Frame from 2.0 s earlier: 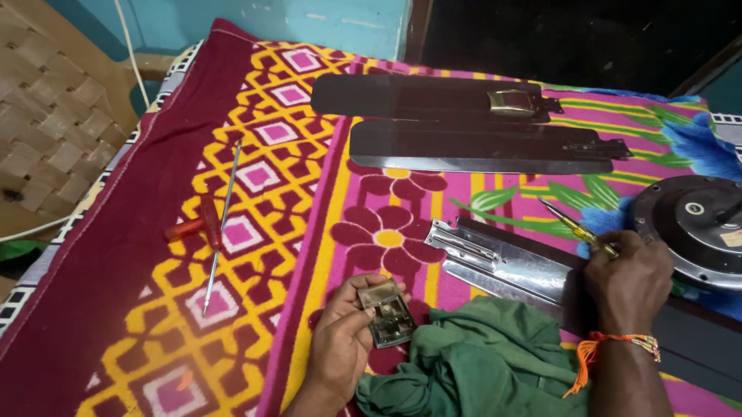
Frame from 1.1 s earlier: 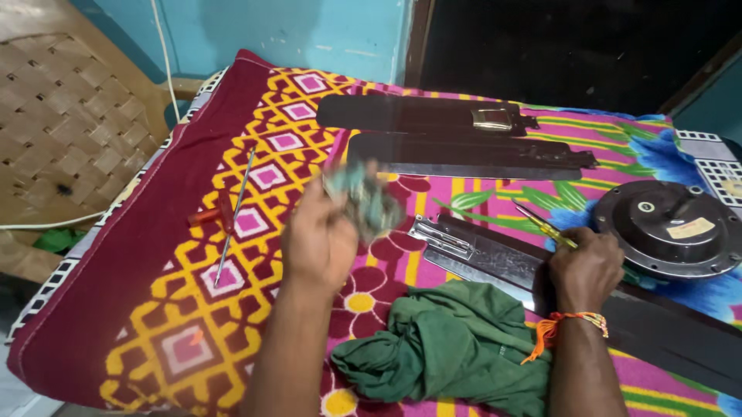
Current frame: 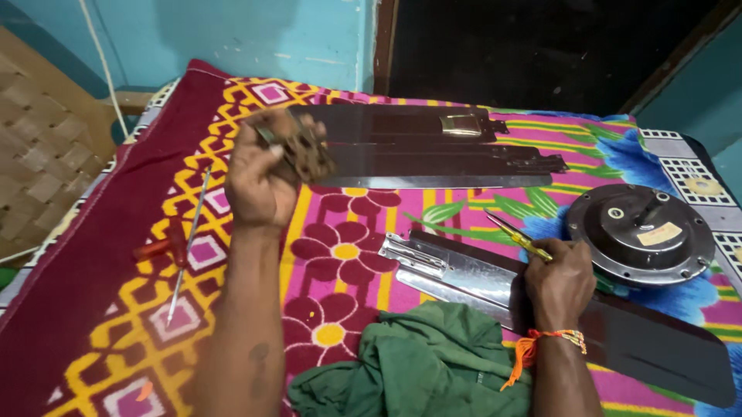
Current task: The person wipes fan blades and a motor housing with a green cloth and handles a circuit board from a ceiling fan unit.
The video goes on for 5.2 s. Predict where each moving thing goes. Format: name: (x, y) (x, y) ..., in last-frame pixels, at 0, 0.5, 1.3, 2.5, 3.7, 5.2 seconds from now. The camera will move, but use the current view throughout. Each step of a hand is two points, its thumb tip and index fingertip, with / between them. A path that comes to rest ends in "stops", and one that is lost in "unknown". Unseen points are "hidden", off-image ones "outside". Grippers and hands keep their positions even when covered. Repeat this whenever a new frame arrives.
small rectangular metallic blade cover: (292, 145) (362, 283) (389, 280) stops
yellow tester screwdriver: (519, 237) (515, 234) (517, 224) (439, 251) (433, 247) (428, 250)
left hand: (278, 152)/(278, 112) (348, 266)/(365, 245) (378, 252)/(399, 247) (380, 259)/(400, 252) (384, 261)/(403, 255) (386, 260)/(407, 255)
right hand: (536, 251)/(539, 242) (532, 248)/(535, 241) (532, 235)/(540, 224) (446, 258)/(463, 232) (437, 249)/(455, 223) (435, 253)/(449, 227)

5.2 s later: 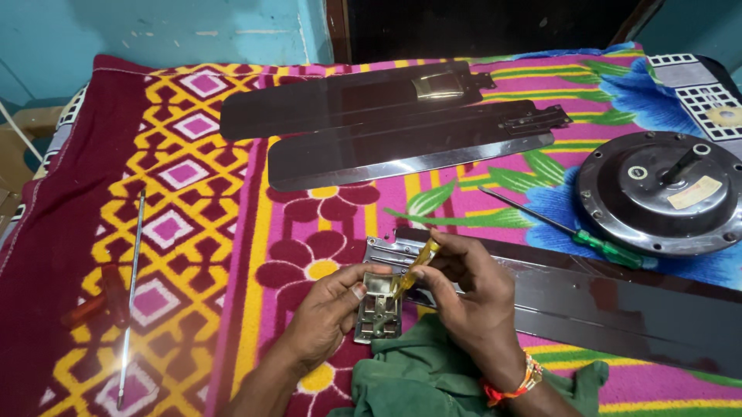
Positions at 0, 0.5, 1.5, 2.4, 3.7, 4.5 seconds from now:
small rectangular metallic blade cover: (379, 308) (381, 309) (382, 311) (363, 292) stops
yellow tester screwdriver: (414, 269) (430, 258) (410, 272) (426, 277) (410, 284) (408, 290)
left hand: (364, 284)/(389, 272) (367, 286)/(391, 270) (367, 289)/(393, 271) (337, 271)/(356, 250) stops
right hand: (422, 271)/(436, 235) (441, 258)/(460, 225) (421, 272)/(440, 240) (440, 278)/(453, 243) (404, 294)/(426, 259) (397, 302)/(418, 272)

